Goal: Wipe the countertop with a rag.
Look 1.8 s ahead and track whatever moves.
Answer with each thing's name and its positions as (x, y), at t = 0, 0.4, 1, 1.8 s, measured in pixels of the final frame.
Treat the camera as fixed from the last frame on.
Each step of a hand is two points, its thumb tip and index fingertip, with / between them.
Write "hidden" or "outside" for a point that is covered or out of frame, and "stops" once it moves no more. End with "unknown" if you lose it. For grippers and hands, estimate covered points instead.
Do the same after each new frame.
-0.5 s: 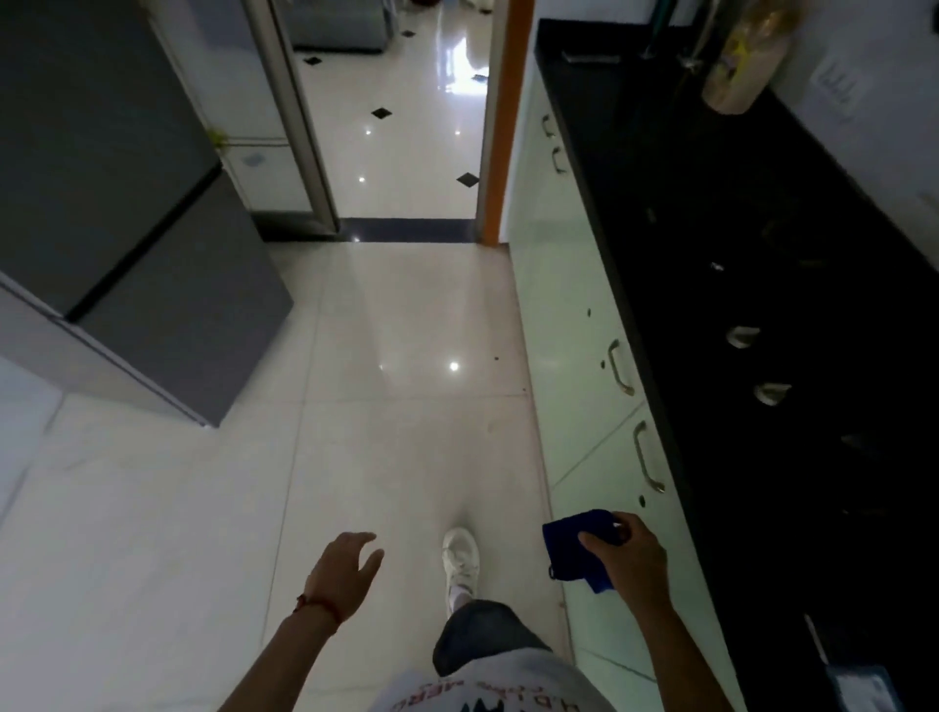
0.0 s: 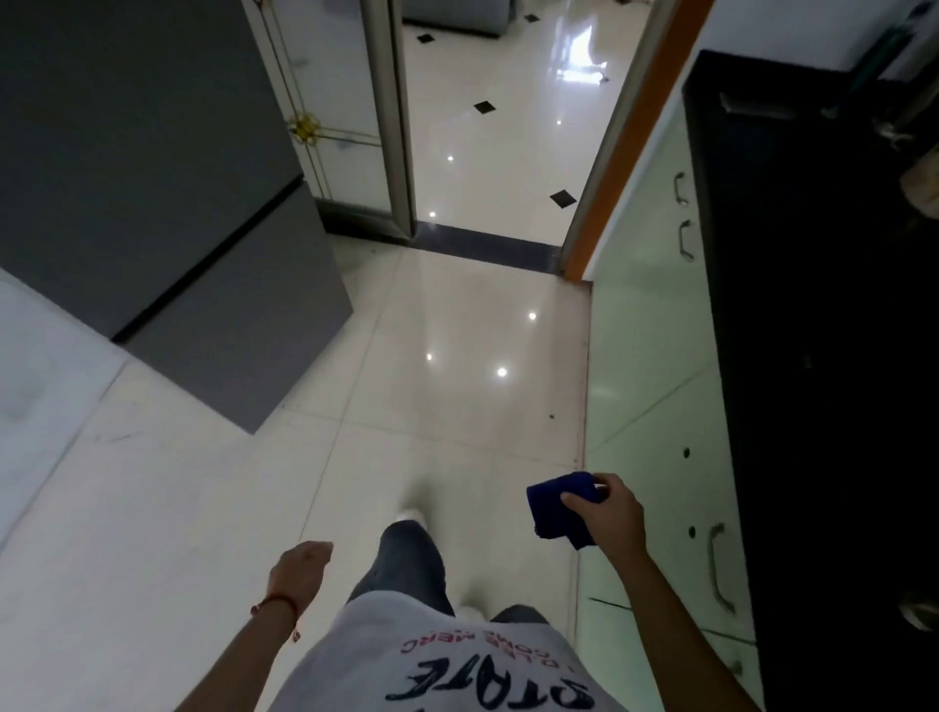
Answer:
blue rag: (560, 506) (556, 368) (618, 265) (770, 232)
left hand: (338, 546)/(336, 563) (371, 340)/(372, 355) (509, 197)/(505, 207) (734, 155)/(739, 160)
right hand: (562, 497)/(587, 480) (557, 357)/(580, 354) (621, 256)/(642, 263) (794, 225)/(795, 247)

